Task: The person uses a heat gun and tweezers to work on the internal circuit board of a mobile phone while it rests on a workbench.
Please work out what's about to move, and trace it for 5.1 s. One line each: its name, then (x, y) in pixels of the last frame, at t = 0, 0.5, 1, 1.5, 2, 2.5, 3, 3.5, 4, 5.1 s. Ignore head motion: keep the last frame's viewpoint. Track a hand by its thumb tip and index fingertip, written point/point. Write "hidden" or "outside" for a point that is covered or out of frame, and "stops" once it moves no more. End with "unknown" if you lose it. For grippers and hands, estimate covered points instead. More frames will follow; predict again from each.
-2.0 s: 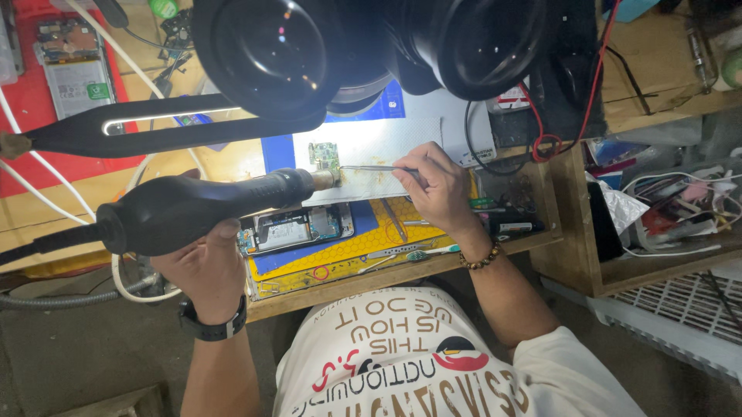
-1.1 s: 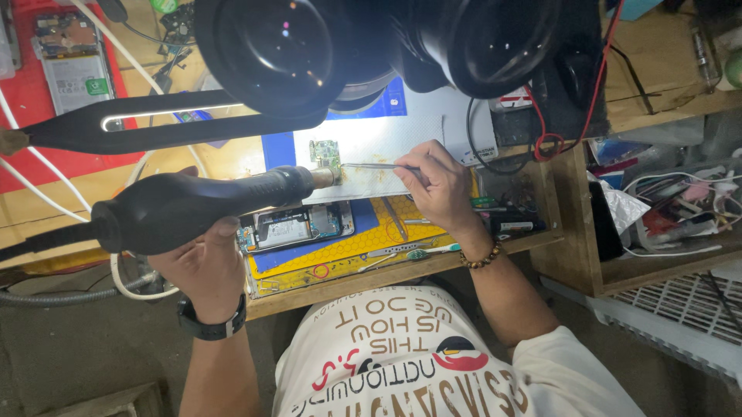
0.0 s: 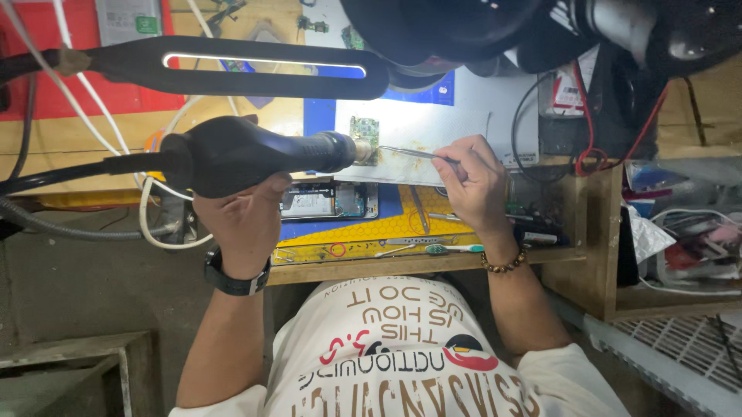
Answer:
black hot air gun: (261, 155) (262, 152) (259, 154) (260, 155) (255, 156) (254, 158) (250, 159) (249, 160) (248, 162) (259, 161)
left hand: (289, 176)/(262, 150) (292, 174)/(270, 150) (290, 176)/(267, 151) (289, 179)/(264, 150) (284, 178)/(253, 145) (285, 175)/(254, 143) (281, 176)/(252, 144) (280, 179)/(248, 142) (280, 181)/(246, 144) (288, 181)/(268, 166)

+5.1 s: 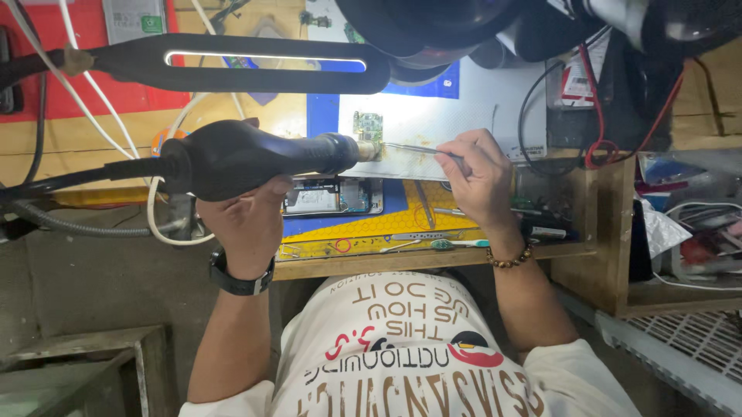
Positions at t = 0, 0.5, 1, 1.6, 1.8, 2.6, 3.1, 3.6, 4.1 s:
black hot air gun: (261, 158) (266, 152) (268, 154) (254, 160) (251, 159) (251, 158) stops
curved metal tweezers: (421, 148) (421, 148) (422, 147) (431, 145) (432, 144) (435, 139) stops
left hand: (290, 177)/(270, 162) (298, 175)/(275, 155) (300, 174)/(281, 158) (287, 175)/(260, 152) (282, 178)/(253, 150) (282, 178)/(255, 148) (277, 176)/(247, 141) (279, 178)/(247, 143) (275, 174)/(248, 146)
right hand: (438, 155)/(441, 150) (437, 155)/(442, 149) (439, 154)/(444, 147) (446, 152)/(453, 146) (446, 152)/(452, 146) (450, 148)/(460, 142) stops

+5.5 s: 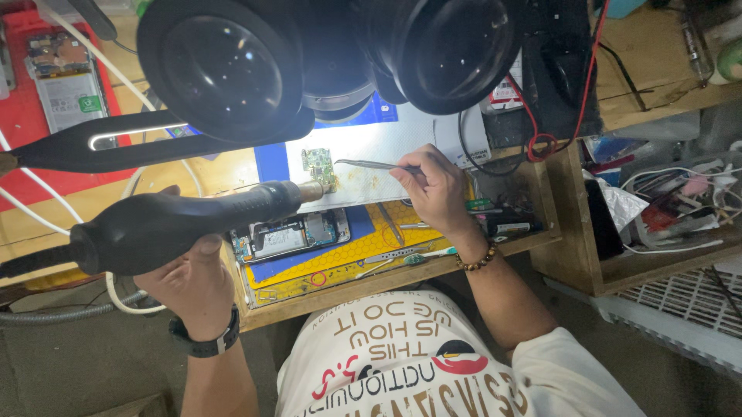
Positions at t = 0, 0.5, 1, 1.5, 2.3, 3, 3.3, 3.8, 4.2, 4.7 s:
black hot air gun: (184, 222) (187, 223) (190, 219) (189, 223) (197, 212) (197, 214) (193, 212) (192, 214) (194, 220) (189, 221)
left hand: (214, 236)/(181, 205) (217, 237)/(186, 209) (221, 234)/(189, 208) (227, 233)/(195, 208) (235, 224)/(209, 207) (231, 224)/(200, 203) (227, 222)/(190, 195) (227, 226)/(189, 198) (228, 230)/(187, 204) (224, 233)/(184, 206)

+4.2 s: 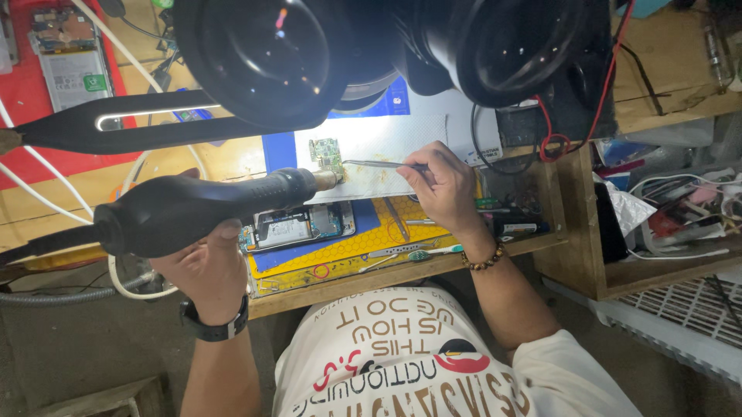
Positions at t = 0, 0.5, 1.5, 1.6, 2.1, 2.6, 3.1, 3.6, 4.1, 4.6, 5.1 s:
black hot air gun: (203, 207) (198, 209) (191, 207) (195, 209) (195, 211) (194, 210) (189, 209) (187, 210) (192, 209) (188, 210) (185, 211)
left hand: (237, 219)/(196, 190) (234, 222)/(193, 193) (231, 223)/(187, 189) (234, 224)/(195, 194) (233, 228)/(186, 193) (229, 228)/(192, 189) (226, 227)/(183, 192) (223, 225)/(183, 187) (227, 224)/(190, 189) (223, 226)/(186, 191) (220, 226)/(182, 191)

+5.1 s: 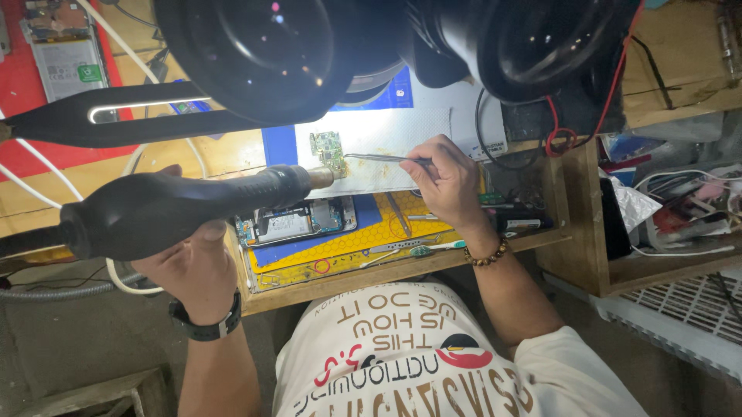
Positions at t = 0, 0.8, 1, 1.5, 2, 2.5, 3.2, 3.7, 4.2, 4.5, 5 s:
black hot air gun: (182, 206) (182, 205) (180, 206) (179, 207) (189, 199) (193, 196) (210, 191) stops
left hand: (218, 221)/(179, 185) (221, 222)/(181, 185) (219, 223)/(179, 188) (220, 224)/(177, 193) (232, 216)/(194, 185) (239, 214)/(213, 190) (249, 207)/(223, 191) (250, 209)/(215, 187) (252, 209)/(226, 193) (250, 208)/(224, 193) (250, 206)/(220, 189)

